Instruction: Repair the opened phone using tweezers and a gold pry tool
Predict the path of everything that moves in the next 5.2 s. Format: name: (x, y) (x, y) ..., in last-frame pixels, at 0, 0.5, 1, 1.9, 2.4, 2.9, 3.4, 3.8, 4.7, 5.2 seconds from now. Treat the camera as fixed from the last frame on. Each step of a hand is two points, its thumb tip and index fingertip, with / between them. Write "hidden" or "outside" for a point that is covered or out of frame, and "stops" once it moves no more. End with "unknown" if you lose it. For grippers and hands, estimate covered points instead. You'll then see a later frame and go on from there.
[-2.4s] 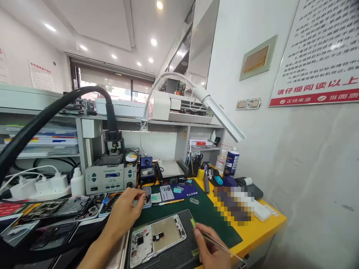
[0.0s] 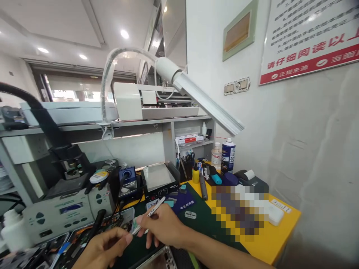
metal tweezers: (149, 214) (152, 210) (163, 200) (150, 214) (149, 220) (153, 214) (147, 245) (157, 219) (151, 246) (171, 219)
gold pry tool: (156, 228) (156, 228) (156, 228) (145, 224) (119, 237) (97, 264) (102, 214) (107, 241) (116, 267) (116, 265)
left hand: (136, 231)/(130, 246) (130, 227)/(120, 246) (121, 217)/(117, 232) (125, 220)/(132, 231) (123, 221)/(123, 235) (115, 224)/(123, 215) (110, 220)/(120, 217) (120, 239)/outside outside outside
right hand: (130, 220)/(140, 232) (140, 205)/(145, 218) (153, 207)/(161, 214) (142, 227)/(150, 229) (139, 211)/(146, 225) (141, 228)/(149, 230) (147, 256)/(154, 265) (143, 212)/(152, 232) (134, 222)/(146, 244) (155, 204)/(163, 221)

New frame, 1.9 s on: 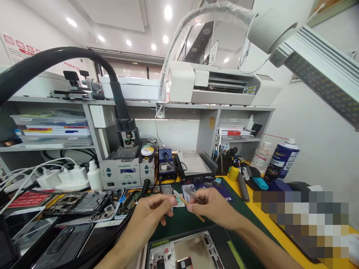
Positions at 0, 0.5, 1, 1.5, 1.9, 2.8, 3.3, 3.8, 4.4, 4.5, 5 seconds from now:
metal tweezers: (194, 197) (196, 203) (197, 198) (189, 224) (203, 205) (196, 227) (211, 209) (209, 217) (207, 210) (206, 213) (202, 220)
gold pry tool: (188, 205) (168, 209) (153, 225) (154, 185) (161, 210) (166, 234) (165, 232) (164, 234) (167, 233) (169, 237) (172, 240)
left hand: (177, 197)/(177, 207) (175, 196)/(172, 208) (170, 197)/(172, 191) (165, 192)/(170, 192) (180, 213)/(176, 238) (183, 250)/outside (182, 246)/outside (180, 245)/outside (189, 247)/outside (190, 248)/outside (191, 247)/outside
right hand: (187, 207)/(193, 211) (188, 192)/(190, 207) (187, 207)/(192, 211) (190, 234)/(197, 245) (191, 194)/(196, 215) (181, 200)/(189, 223) (194, 190)/(202, 208) (191, 196)/(200, 214) (193, 190)/(200, 209) (190, 192)/(199, 210) (185, 200)/(198, 218)

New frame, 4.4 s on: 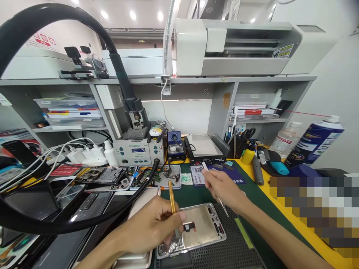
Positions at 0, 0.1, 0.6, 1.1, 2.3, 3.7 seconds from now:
metal tweezers: (215, 190) (214, 192) (209, 198) (209, 199) (208, 201) (212, 155)
gold pry tool: (173, 205) (176, 209) (178, 211) (180, 210) (184, 218) (185, 213)
left hand: (194, 219)/(180, 238) (195, 220)/(181, 239) (196, 220)/(178, 242) (196, 218)/(181, 241) (197, 228)/(178, 244) (200, 231)/(181, 248)
right hand: (201, 171)/(208, 188) (198, 172)/(207, 189) (192, 179)/(205, 196) (192, 180)/(204, 196) (190, 180)/(205, 196) (193, 159)/(192, 180)

